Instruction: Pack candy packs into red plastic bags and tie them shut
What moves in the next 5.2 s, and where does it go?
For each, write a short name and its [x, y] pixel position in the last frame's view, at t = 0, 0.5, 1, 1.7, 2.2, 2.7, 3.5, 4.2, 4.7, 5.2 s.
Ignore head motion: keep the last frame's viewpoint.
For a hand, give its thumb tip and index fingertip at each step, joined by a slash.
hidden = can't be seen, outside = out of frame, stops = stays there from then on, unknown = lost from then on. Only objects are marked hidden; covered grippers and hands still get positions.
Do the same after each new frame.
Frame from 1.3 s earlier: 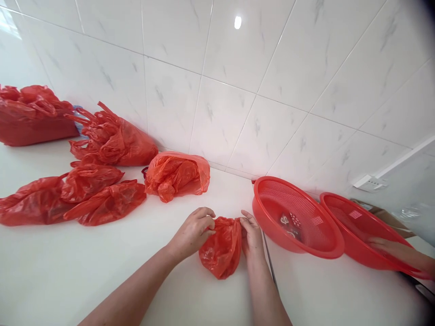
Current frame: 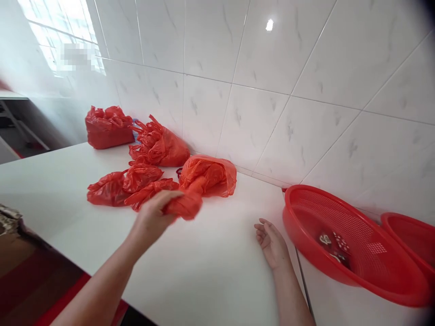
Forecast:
red plastic bag: [186, 204] [160, 193] stops
red plastic bag: hidden hidden [225, 215] [243, 211] [254, 212] [244, 222] [240, 217] [258, 240] [264, 252] [247, 248]
left hand: [174, 212]/[185, 196] [185, 201]/[191, 193] [222, 216]/[231, 214] [227, 206]/[228, 186] [228, 209]/[230, 207] [241, 262]/[247, 252] [215, 202]/[215, 198] [211, 200]/[217, 202] [229, 216]/[239, 223] [240, 248]/[246, 245]
right hand: [265, 223]/[263, 221] [265, 223]/[262, 220] [233, 228]/[242, 213] [260, 231]/[258, 229] [283, 226]/[275, 221] [256, 226]/[263, 216] [263, 231]/[268, 232] [295, 251]/[296, 243] [256, 237]/[258, 234] [250, 247]/[248, 234]

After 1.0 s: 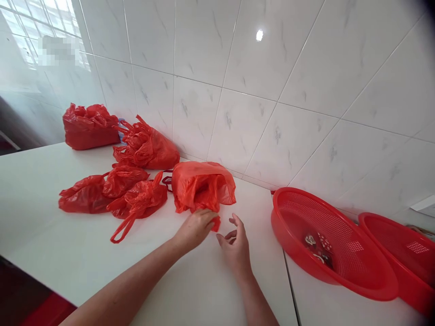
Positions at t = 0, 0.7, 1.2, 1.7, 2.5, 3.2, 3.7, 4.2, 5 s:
red plastic bag: [213, 220] [232, 215] [242, 215] [233, 227] [229, 221] [245, 245] [251, 257] [234, 253] [236, 251]
left hand: [209, 221]/[219, 218] [216, 210]/[217, 190] [216, 214]/[219, 211] [229, 269]/[235, 257] [203, 206]/[203, 203] [198, 204]/[205, 207] [216, 221]/[227, 228] [228, 253]/[233, 250] [223, 245]/[231, 242]
right hand: [221, 233]/[231, 218] [248, 235]/[246, 233] [270, 229]/[262, 224] [244, 230]/[251, 219] [251, 234]/[255, 235] [281, 254]/[282, 245] [244, 242]/[245, 238] [238, 252]/[236, 239] [253, 267]/[249, 238]

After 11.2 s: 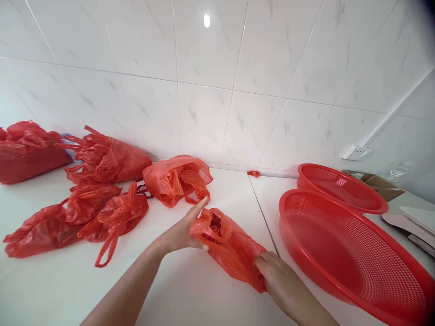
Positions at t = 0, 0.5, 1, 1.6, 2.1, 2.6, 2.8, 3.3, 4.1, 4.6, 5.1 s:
red plastic bag: [231, 248] [228, 220] [220, 222] [230, 223] [216, 244] [218, 248] [224, 247] [220, 244] [224, 244] [224, 236] [227, 229]
left hand: [204, 245]/[207, 204] [207, 204]/[208, 199] [200, 207]/[199, 201] [206, 208]/[210, 205] [205, 202]/[207, 213] [221, 217]/[220, 212] [226, 227]/[225, 210] [211, 210]/[211, 217] [220, 226]/[219, 231] [218, 221]/[212, 229] [213, 220]/[208, 230]
right hand: [275, 279]/[263, 284] [302, 218]/[303, 204] [258, 232]/[289, 221] [267, 191]/[257, 193] [229, 204]/[217, 210] [222, 210]/[221, 215] [224, 209]/[225, 215] [223, 216]/[218, 213] [224, 220]/[221, 217] [238, 207]/[240, 207] [249, 208]/[248, 206]

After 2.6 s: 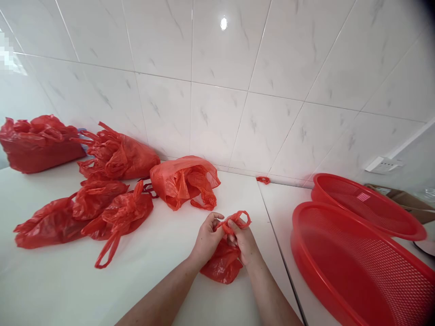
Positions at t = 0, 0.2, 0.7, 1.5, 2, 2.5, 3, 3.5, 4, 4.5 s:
red plastic bag: [223, 260] [229, 260] [224, 256] [229, 256] [229, 247] [233, 240] [235, 246] [113, 177] [102, 192] [102, 192]
red plastic bag: hidden hidden hidden hidden hidden hidden [204, 202] [204, 202] [210, 202] [231, 208]
left hand: [228, 227]/[228, 221] [233, 239]/[233, 219] [218, 217]/[217, 225] [226, 236]/[225, 242] [224, 231]/[218, 239] [220, 230]/[214, 240] [232, 243]/[237, 236] [122, 183]/[91, 166] [213, 218]/[215, 201] [219, 228]/[226, 229]
right hand: [229, 219]/[227, 224] [232, 217]/[232, 225] [231, 226]/[224, 221] [230, 229]/[227, 226] [246, 217]/[248, 216] [258, 218]/[257, 215] [236, 223]/[234, 228] [236, 222]/[233, 224] [226, 223]/[224, 221] [236, 215]/[238, 210]

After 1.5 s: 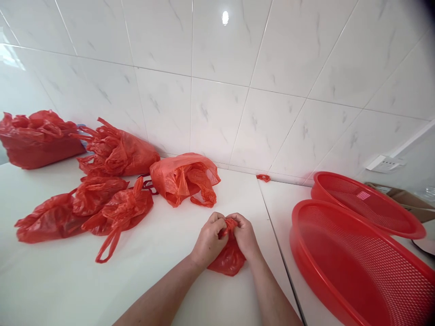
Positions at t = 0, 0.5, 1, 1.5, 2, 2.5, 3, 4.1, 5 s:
red plastic bag: [228, 252] [229, 244] [233, 236] [234, 243] [112, 173] [102, 187] stops
red plastic bag: hidden hidden hidden [204, 199] [204, 199] [210, 199] [230, 205] [224, 215] [223, 203]
left hand: [226, 233]/[225, 238] [224, 228]/[218, 235] [219, 226]/[213, 236] [231, 239]/[237, 232] [122, 179]/[90, 161] [212, 214]/[214, 198] [219, 224]/[226, 225] [220, 216]/[217, 203] [192, 205]/[191, 196]
right hand: [230, 226]/[227, 223] [246, 214]/[248, 213] [257, 215]/[257, 212] [235, 220]/[234, 225] [235, 218]/[232, 221] [225, 220]/[223, 218] [236, 212]/[238, 207] [242, 209]/[242, 209] [249, 215]/[248, 212]

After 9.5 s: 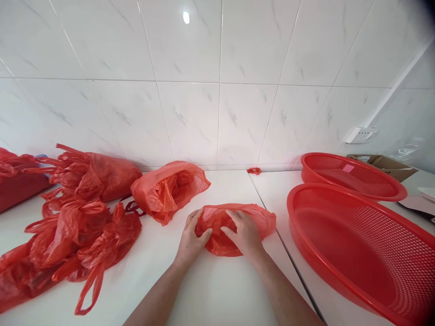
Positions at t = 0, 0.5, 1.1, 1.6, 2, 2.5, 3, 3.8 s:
left hand: [208, 228]/[204, 209] [205, 230]/[206, 210] [205, 230]/[205, 209] [205, 230]/[204, 209] [205, 229]/[202, 207] [203, 233]/[204, 208] [214, 236]/[212, 217] [220, 246]/[223, 236]
right hand: [225, 226]/[226, 211] [233, 217]/[241, 201] [232, 221]/[241, 205] [236, 215]/[238, 210] [219, 237]/[217, 234] [227, 229]/[229, 215] [230, 224]/[231, 215] [236, 222]/[236, 214]

